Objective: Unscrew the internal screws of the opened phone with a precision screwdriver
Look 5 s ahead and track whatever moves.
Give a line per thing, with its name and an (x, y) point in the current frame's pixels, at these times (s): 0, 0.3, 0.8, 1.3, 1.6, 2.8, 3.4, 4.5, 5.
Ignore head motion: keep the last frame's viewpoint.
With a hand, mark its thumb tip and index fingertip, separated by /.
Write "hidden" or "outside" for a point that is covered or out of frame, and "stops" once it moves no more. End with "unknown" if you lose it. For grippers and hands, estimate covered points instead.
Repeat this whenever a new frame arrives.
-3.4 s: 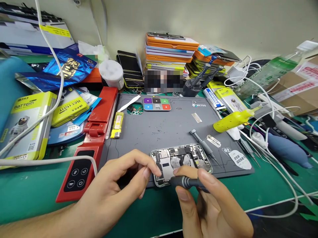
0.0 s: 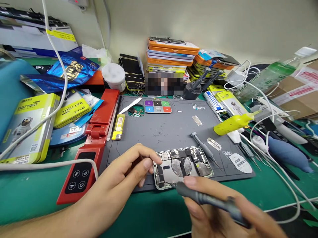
gray precision screwdriver: (200, 197) (221, 189) (208, 181) (206, 177) (204, 178) (202, 176) (201, 175) (203, 173) (209, 173)
left hand: (151, 158)/(157, 164) (162, 169)/(166, 163) (161, 167)/(166, 162) (158, 165)/(168, 162) (158, 165)/(169, 163) (159, 170)/(171, 174) (159, 169)/(170, 172) (158, 165)/(169, 166) (167, 229)/(168, 225)
right hand: (196, 188)/(238, 177) (214, 180)/(268, 169) (212, 180)/(233, 159) (210, 176)/(230, 156) (205, 178)/(231, 159) (209, 175)/(223, 154) (210, 173)/(221, 151) (215, 171)/(222, 148) (195, 173)/(221, 159)

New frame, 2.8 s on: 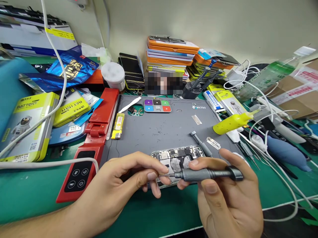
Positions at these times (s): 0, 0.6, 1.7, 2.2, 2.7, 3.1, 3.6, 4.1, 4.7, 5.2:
gray precision screwdriver: (201, 175) (201, 173) (203, 172) (209, 172) (180, 161) (178, 159) (174, 161) (174, 161) (175, 165) (175, 168)
left hand: (159, 168)/(170, 173) (159, 168)/(169, 171) (157, 164)/(168, 164) (166, 227)/(167, 223) (165, 218)/(166, 209) (169, 218)/(167, 207) (168, 219)/(166, 208) (168, 212)/(165, 209) (169, 211)/(164, 213) (166, 209)/(170, 199)
right hand: (208, 173)/(222, 152) (209, 172)/(220, 150) (214, 169)/(222, 147) (194, 171)/(220, 157) (172, 165)/(187, 145) (171, 164)/(185, 143) (188, 179)/(185, 150) (183, 174)/(185, 145) (182, 177)/(183, 153) (183, 177)/(182, 158)

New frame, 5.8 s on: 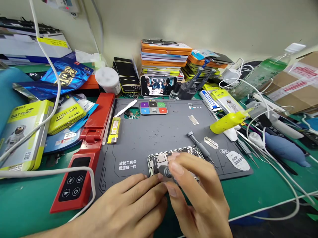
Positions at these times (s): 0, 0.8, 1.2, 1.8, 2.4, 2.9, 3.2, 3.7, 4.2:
gray precision screwdriver: (166, 171) (170, 167) (170, 169) (170, 169) (234, 178) (269, 159) (248, 140) (192, 159) (174, 155)
opened phone with exposed internals: (176, 167) (176, 167) (176, 167) (176, 167) (182, 169) (182, 171) (180, 170) (173, 178) (165, 180)
left hand: (163, 214)/(168, 199) (161, 205)/(165, 197) (161, 208)/(166, 196) (158, 204)/(165, 194) (155, 205)/(167, 196) (156, 188)/(162, 171) (154, 186)/(159, 172) (150, 193)/(163, 170) (152, 195)/(165, 170)
right hand: (177, 180)/(174, 161) (172, 176)/(184, 153) (174, 174)/(171, 157) (175, 175)/(173, 158) (221, 180)/(295, 166) (259, 155)/outside (250, 138)/(272, 116) (193, 166)/(227, 139) (176, 164)/(190, 139)

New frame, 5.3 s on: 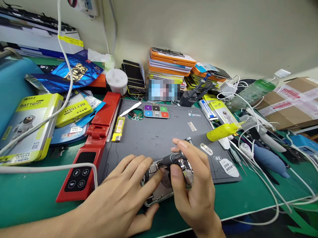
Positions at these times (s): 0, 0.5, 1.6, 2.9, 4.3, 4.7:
gray precision screwdriver: (171, 159) (171, 160) (242, 178) (204, 160) (224, 166) (218, 155)
opened phone with exposed internals: (166, 179) (165, 180) (173, 180) (174, 180) (172, 180) (171, 178)
left hand: (156, 196)/(164, 169) (153, 194)/(163, 170) (154, 196)/(155, 202) (161, 207)/(157, 204) (165, 215)/(156, 213) (165, 211)/(156, 211)
right hand: (178, 167)/(182, 143) (170, 169)/(184, 146) (232, 176)/(307, 168) (193, 161)/(215, 148) (208, 166)/(257, 151) (207, 158)/(239, 140)

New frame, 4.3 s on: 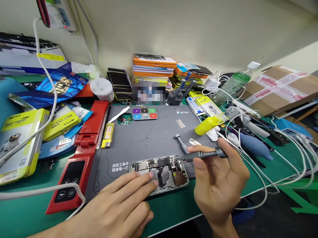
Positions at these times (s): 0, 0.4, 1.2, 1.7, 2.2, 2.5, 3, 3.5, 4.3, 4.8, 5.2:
gray precision screwdriver: (201, 155) (197, 146) (188, 148) (186, 150) (186, 148) (187, 152) (185, 150) (189, 168) (182, 175) stops
left hand: (153, 209)/(148, 209) (154, 205)/(148, 207) (152, 201)/(150, 202) (153, 203)/(149, 203) (152, 210)/(135, 228) (149, 207)/(134, 227) (147, 189)/(150, 200) (148, 179)/(152, 184) (149, 181)/(153, 187) (149, 184)/(152, 189) (148, 183)/(152, 185)
right hand: (192, 158)/(222, 137) (191, 151)/(210, 129) (184, 153)/(196, 132) (192, 153)/(196, 135) (192, 152)/(196, 134) (196, 153)/(198, 137) (181, 154)/(193, 135) (190, 168)/(207, 147) (183, 178)/(199, 155) (179, 180)/(196, 159) (180, 178)/(194, 167)

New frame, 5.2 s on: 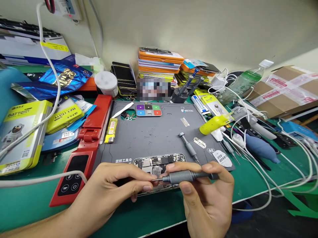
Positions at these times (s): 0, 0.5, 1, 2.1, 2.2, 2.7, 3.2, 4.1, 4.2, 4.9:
gray precision screwdriver: (187, 176) (184, 178) (183, 176) (184, 173) (184, 173) (184, 174) (183, 175) (174, 148) (170, 148) (165, 147)
left hand: (153, 181)/(157, 184) (152, 179)/(154, 182) (150, 177)/(159, 180) (147, 180)/(161, 177) (148, 179)/(161, 177) (148, 179)/(161, 177) (151, 182)/(163, 178) (148, 192)/(161, 201) (148, 196)/(162, 203) (147, 195)/(160, 203)
right hand: (187, 178)/(204, 167) (181, 181)/(202, 179) (181, 176)/(199, 169) (185, 175)/(198, 165) (184, 176)/(199, 165) (183, 175)/(202, 169) (181, 177)/(201, 170) (167, 156)/(183, 134) (164, 157)/(178, 134) (161, 157)/(171, 131)

